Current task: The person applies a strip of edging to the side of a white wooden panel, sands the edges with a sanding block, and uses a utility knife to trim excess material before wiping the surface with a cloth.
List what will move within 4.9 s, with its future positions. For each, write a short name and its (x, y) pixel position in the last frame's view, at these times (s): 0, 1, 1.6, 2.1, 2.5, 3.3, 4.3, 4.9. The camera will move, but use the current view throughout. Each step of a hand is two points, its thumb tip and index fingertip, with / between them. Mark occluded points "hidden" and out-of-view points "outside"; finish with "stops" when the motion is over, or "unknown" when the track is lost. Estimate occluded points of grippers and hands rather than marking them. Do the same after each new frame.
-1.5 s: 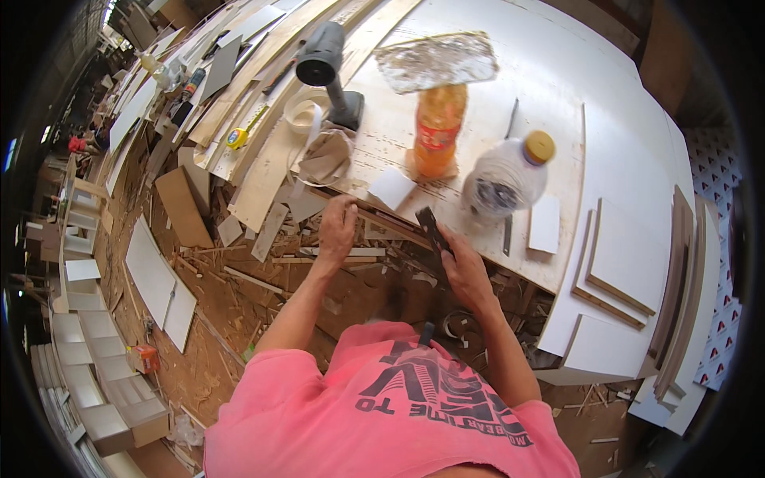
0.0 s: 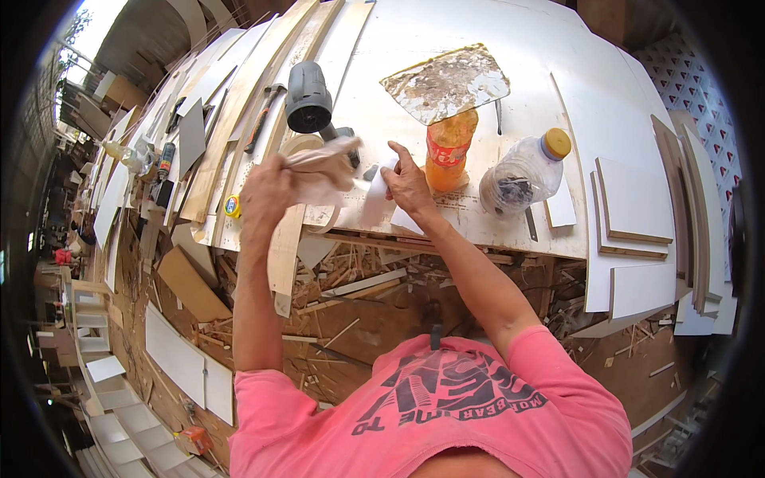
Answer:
flat metal blade: (372, 173) (402, 178) stops
beige cloth rag: (317, 170) (484, 280) (502, 304) (515, 295) (547, 287) (606, 323) (596, 325) (560, 310)
clear plastic bottle with yellow cap: (525, 174) (525, 174) (525, 174) (525, 174) (525, 174) (526, 301) (534, 304) (490, 280)
curled white edging strip: (378, 195) (436, 249) (384, 190) (391, 198) stops
left hand: (283, 170)/(280, 166) (461, 244)/(457, 233) (370, 198)/(357, 176) (418, 207)/(403, 179) (505, 168)/(487, 127) (566, 296)/(558, 265) (572, 295)/(558, 266) (526, 273)/(518, 245)
right hand: (381, 170)/(388, 145) (489, 271)/(490, 250) (509, 299)/(511, 280) (529, 286)/(528, 276) (550, 277)/(548, 262) (607, 309)/(608, 288) (596, 310)/(593, 292) (566, 296)/(564, 278)

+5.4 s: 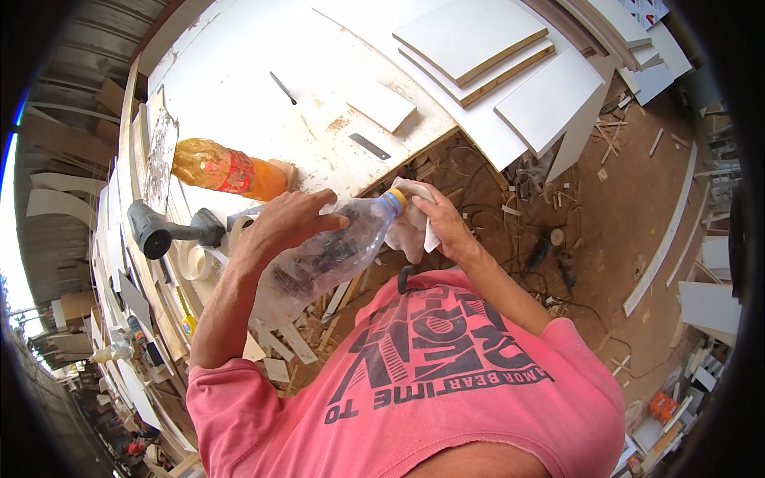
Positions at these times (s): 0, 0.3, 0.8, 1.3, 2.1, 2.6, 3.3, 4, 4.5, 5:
beige cloth rag: (412, 222) (430, 211) (541, 184) (537, 137) (605, 88) (574, 110) (597, 83) (591, 94) (570, 118) (580, 118)
clear plastic bottle with yellow cap: (320, 256) (335, 241) (298, 135) (290, 156) (310, 145) stops
left hand: (343, 225)/(329, 203) (349, 214)/(336, 193) (275, 151)/(249, 142) (283, 190)/(248, 186) (523, 97)/(520, 80) (519, 100)/(517, 82) stops
right hand: (416, 200)/(402, 185) (443, 188)/(432, 171) (565, 169)/(560, 153) (519, 156)/(521, 132) (587, 98)/(590, 82) (557, 123)/(554, 104) (583, 102)/(584, 85) (586, 93)/(594, 93) (571, 105)/(577, 105) (580, 101)/(584, 99)

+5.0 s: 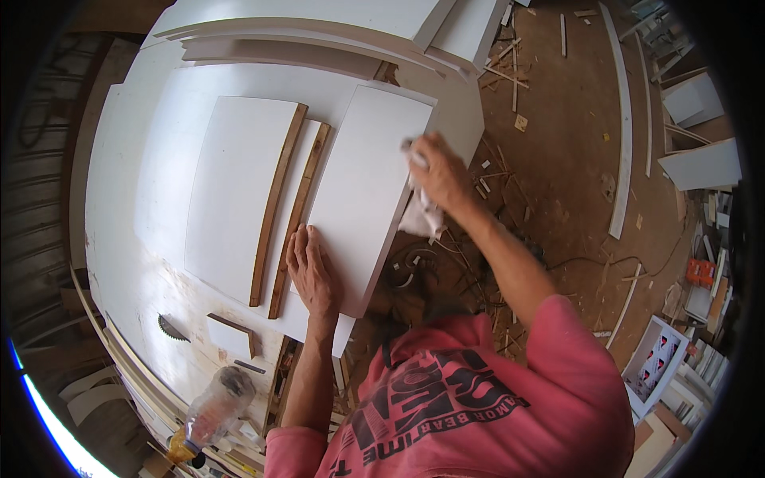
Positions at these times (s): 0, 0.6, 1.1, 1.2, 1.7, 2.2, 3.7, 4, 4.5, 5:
beige cloth rag: (420, 197) (404, 178) (378, 207) (411, 170) (422, 138) (402, 225) (365, 294) (384, 248) (395, 211) (404, 201)
right hand: (411, 165)/(415, 156) (404, 171)/(407, 160) (387, 199)/(384, 188) (398, 172)/(398, 158) (409, 142)/(425, 125) (392, 192)/(398, 177) (370, 287)/(366, 277) (388, 230)/(392, 221) (398, 187)/(401, 186) (407, 170)/(406, 172)

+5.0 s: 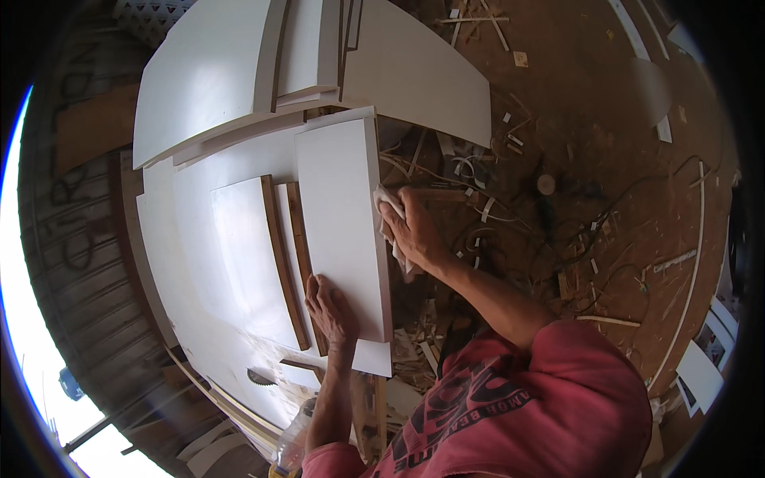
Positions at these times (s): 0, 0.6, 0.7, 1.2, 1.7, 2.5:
beige cloth rag: (392, 219) (404, 329) (406, 350) (381, 181) (392, 121) (392, 116)
left hand: (336, 291)/(321, 274) (335, 285)/(322, 266) (336, 284)/(322, 266) (341, 271)/(325, 255) (346, 270)/(329, 253) (345, 278)/(328, 264)
right hand: (381, 189)/(384, 188) (394, 322)/(399, 314) (398, 344)/(402, 335) (378, 198)/(380, 187) (381, 123)/(385, 112) (377, 114)/(382, 107)

